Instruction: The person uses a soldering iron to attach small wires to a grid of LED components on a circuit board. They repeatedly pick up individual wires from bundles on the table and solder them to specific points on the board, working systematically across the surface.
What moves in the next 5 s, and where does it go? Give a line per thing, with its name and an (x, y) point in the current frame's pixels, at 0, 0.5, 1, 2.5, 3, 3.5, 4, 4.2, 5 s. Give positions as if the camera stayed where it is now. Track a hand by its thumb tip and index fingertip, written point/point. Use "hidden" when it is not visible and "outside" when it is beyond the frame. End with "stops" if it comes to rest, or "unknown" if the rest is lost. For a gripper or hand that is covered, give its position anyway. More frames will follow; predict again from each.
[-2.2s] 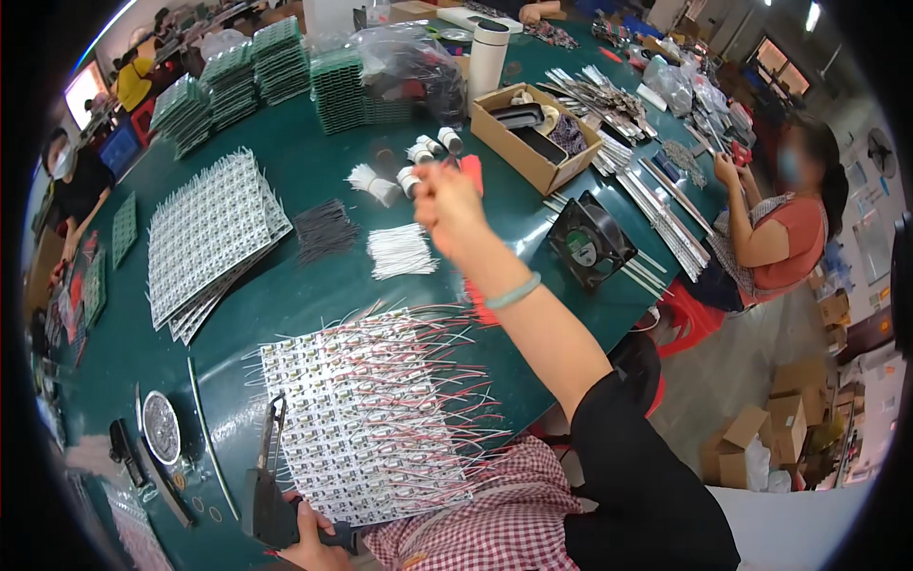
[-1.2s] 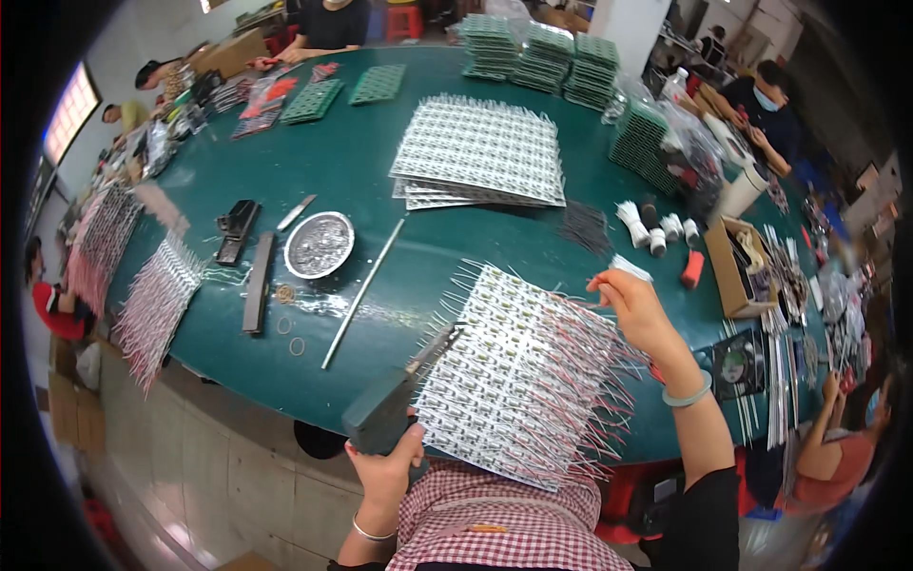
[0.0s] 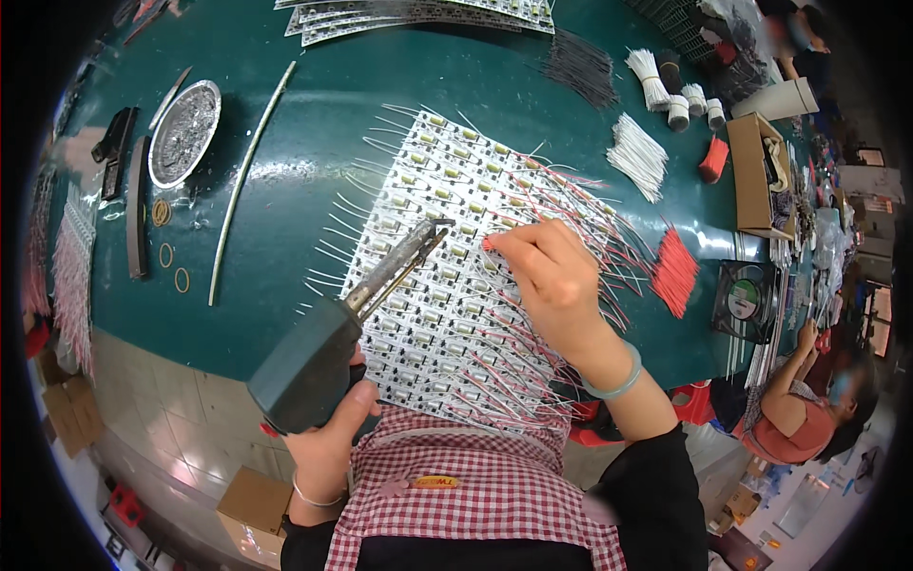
dark green soldering gun: (328, 340) (376, 344) (388, 339) (380, 355) (380, 366) (392, 365) (393, 363) (379, 370) (369, 377)
small bunch of red wires: (492, 243) (489, 241) (489, 242) (493, 240) (479, 261) (479, 260) (479, 260) (479, 260) (483, 272)
left hand: (366, 389)/(336, 340) (394, 387)/(374, 348) (405, 378)/(387, 348) (398, 392)/(383, 364) (397, 399)/(383, 376) (401, 401)/(392, 382) (398, 400)/(389, 384) (394, 405)/(382, 384) (387, 412)/(373, 390)
right hand: (516, 258)/(500, 241) (510, 267)/(498, 239) (510, 266)/(498, 237) (513, 268)/(501, 239) (501, 285)/(487, 260) (501, 284)/(487, 260) (502, 284)/(488, 261) (503, 284)/(489, 262) (504, 296)/(492, 274)

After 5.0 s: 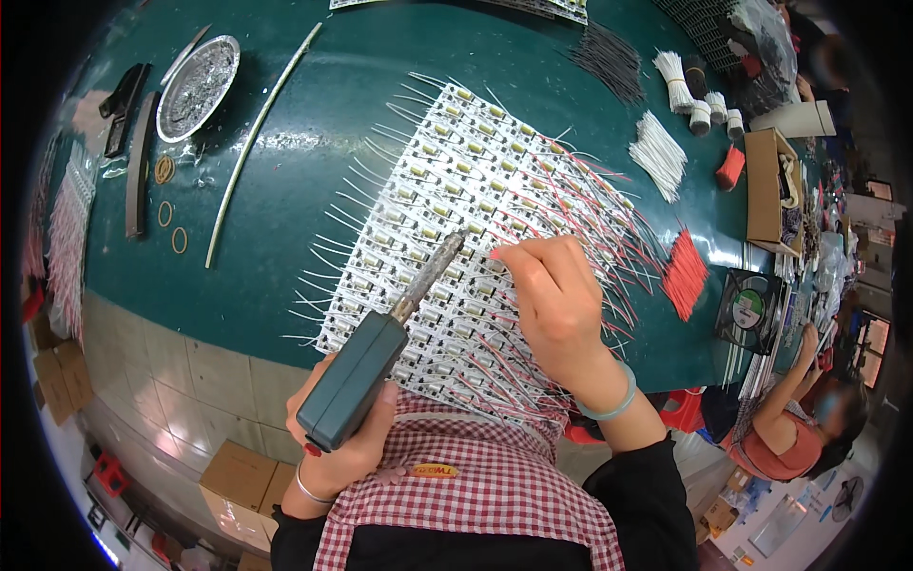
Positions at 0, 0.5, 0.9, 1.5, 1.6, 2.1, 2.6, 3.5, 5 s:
dark green soldering gun: (369, 354) (377, 358) (383, 360) (393, 356) (393, 357) (379, 363) (311, 343) (344, 374) (375, 372)
small bunch of red wires: (498, 253) (488, 259) (487, 259) (488, 259) (486, 260) (485, 261) (506, 270) (469, 282) (473, 278)
left hand: (385, 392)/(373, 367) (390, 396)/(378, 371) (393, 397)/(383, 375) (396, 389)/(383, 374) (396, 389)/(383, 375) (389, 400)/(379, 378) (324, 375)/(298, 354) (363, 411)/(345, 382) (382, 404)/(371, 390)
right hand: (517, 279)/(508, 255) (508, 284)/(498, 262) (505, 285)/(497, 260) (503, 286)/(498, 261) (502, 285)/(497, 261) (501, 287)/(493, 259) (540, 293)/(523, 270) (496, 304)/(482, 284) (486, 300)/(485, 286)

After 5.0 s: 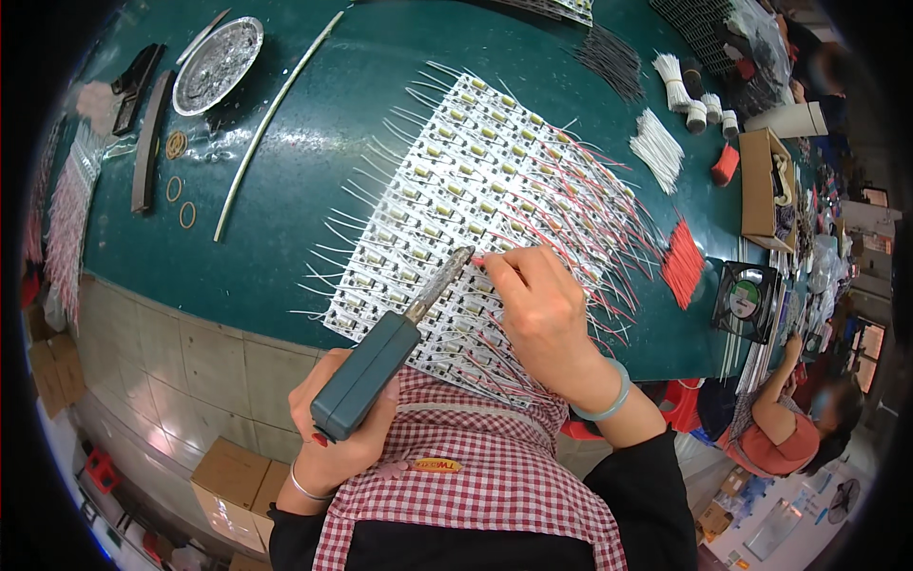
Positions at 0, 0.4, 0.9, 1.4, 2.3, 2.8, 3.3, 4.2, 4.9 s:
dark green soldering gun: (384, 351) (387, 351) (396, 348) (383, 353) (372, 368) (381, 370) (371, 380) (382, 368) (367, 371)
small bunch of red wires: (484, 258) (484, 258) (486, 257) (486, 258) (473, 276) stops
left hand: (389, 384)/(379, 369) (392, 382)/(379, 365) (397, 381)/(383, 371) (389, 389)/(381, 373) (382, 403)/(370, 379) (388, 400)/(375, 384) (383, 406)/(373, 387) (388, 400)/(376, 381) (380, 408)/(370, 384)
right hand: (496, 280)/(495, 266) (504, 277)/(495, 260) (506, 275)/(495, 256) (506, 274)/(496, 255) (501, 302)/(482, 278) (503, 301)/(484, 276) (501, 301)/(483, 278) stops

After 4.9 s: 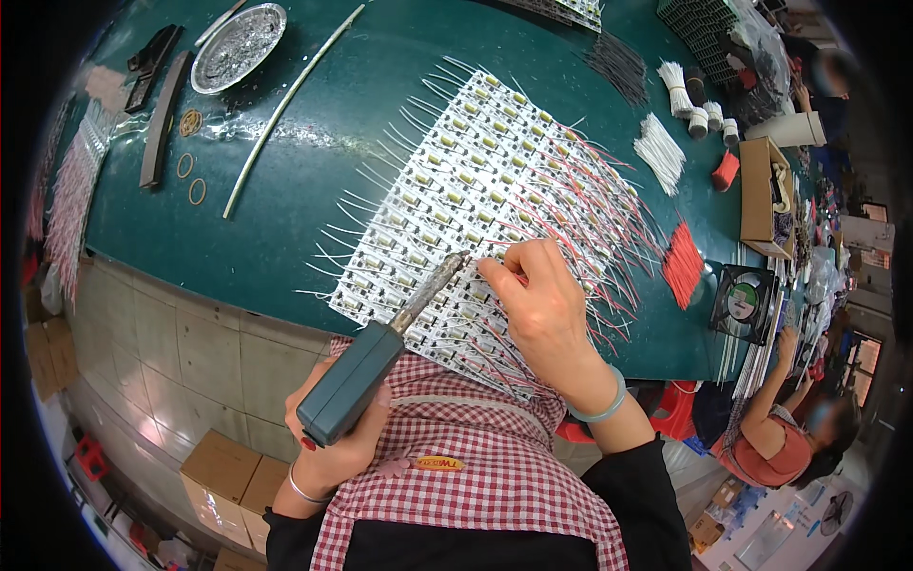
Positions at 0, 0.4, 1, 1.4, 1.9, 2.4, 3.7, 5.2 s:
dark green soldering gun: (369, 358) (371, 357) (365, 364) (366, 364) (367, 366) (378, 370) (357, 376) (359, 396)
small bunch of red wires: (481, 261) (486, 262) (480, 282) (471, 275) (472, 278) (472, 278) (506, 307) (457, 295)
left hand: (380, 396)/(371, 371) (382, 395)/(373, 370) (378, 398)/(367, 373) (377, 400)/(365, 375) (378, 400)/(363, 375) (384, 398)/(372, 383) (370, 407)/(358, 385) (368, 423)/(358, 406)
right hand: (503, 286)/(490, 268) (511, 291)/(496, 266) (506, 308)/(494, 285) (496, 305)/(479, 276) (497, 303)/(480, 279) (498, 302)/(481, 280) (530, 330)/(514, 304) (485, 315)/(467, 297)

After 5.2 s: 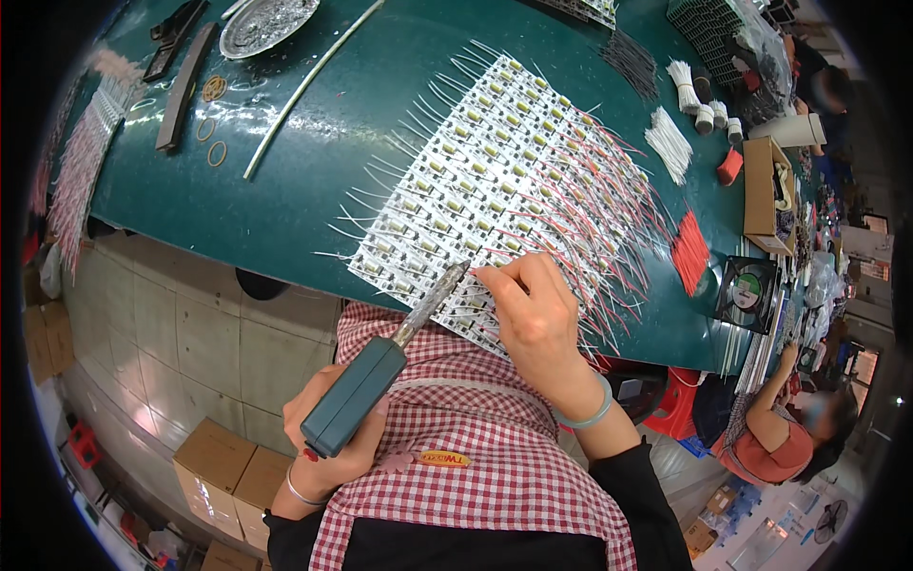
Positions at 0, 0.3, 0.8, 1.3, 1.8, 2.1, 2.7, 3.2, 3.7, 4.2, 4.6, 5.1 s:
dark green soldering gun: (371, 373) (367, 372) (368, 378) (374, 379) (373, 380) (368, 382) (359, 390) (361, 394) (364, 390) (341, 384) (325, 347) (327, 330)
small bunch of red wires: (476, 270) (482, 274) (465, 289) (463, 288) (463, 287) (462, 287) (457, 307) (455, 305) (455, 303) hidden hidden hidden
left hand: (378, 402)/(369, 384) (375, 402)/(365, 379) (374, 407)/(365, 388) (377, 407)/(370, 392) (376, 408)/(369, 397) (373, 409)/(364, 394) (365, 416)/(355, 396) (366, 417)/(356, 404) (366, 417)/(357, 403) (358, 413)/(345, 393) (349, 381)/(334, 360) (351, 366)/(335, 346)
right hand: (504, 291)/(487, 271) (508, 298)/(493, 277) (488, 309)/(473, 294) (486, 308)/(473, 292) (484, 308)/(475, 292) (484, 309)/(474, 292) (481, 328)/(466, 311) (474, 320)/(461, 310) (473, 320)/(460, 307) (469, 328)/(463, 312) (578, 310)/(573, 303) (550, 180)/(552, 176)

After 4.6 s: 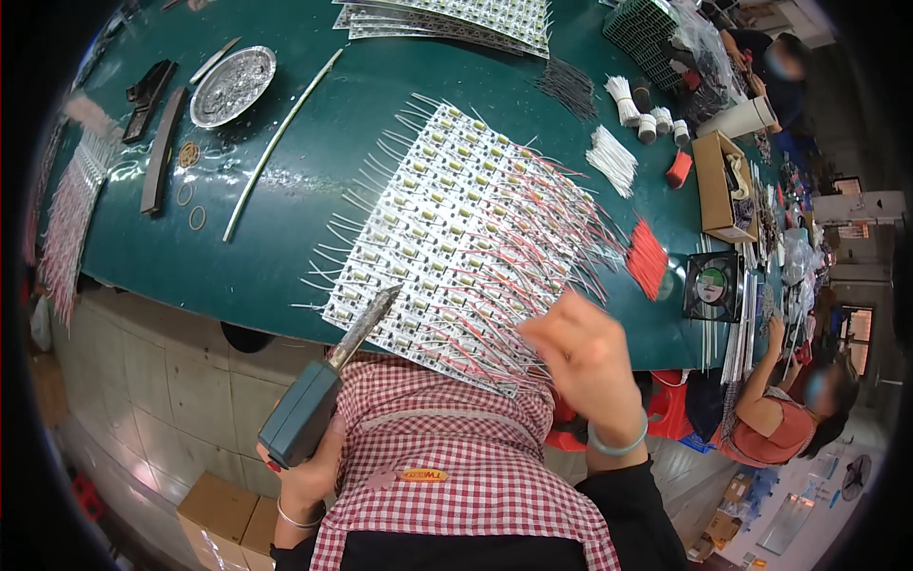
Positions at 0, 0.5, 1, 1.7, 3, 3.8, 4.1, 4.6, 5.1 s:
dark green soldering gun: (312, 391) (312, 376) (303, 353) (287, 317) (236, 291) (373, 174) (372, 162) (458, 182) (468, 184)
small bunch of white wires: hidden hidden hidden hidden (616, 156) (556, 145) (528, 141) (530, 149) (531, 149)
left hand: (337, 420)/(322, 403) (338, 406)/(321, 390) (329, 380)/(308, 356) (320, 349)/(293, 317) (278, 317)/(240, 284) (425, 228)/(378, 168) (418, 211)/(378, 169) (471, 216)/(458, 200) (472, 213)/(462, 202)
right hand: (535, 333)/(529, 327) (498, 217)/(500, 213) (496, 213)/(499, 210) (641, 196)/(645, 196) (624, 160)/(625, 156) (547, 147)/(545, 138) (546, 164)/(540, 147) (540, 180)/(534, 152) (540, 179)/(534, 154)

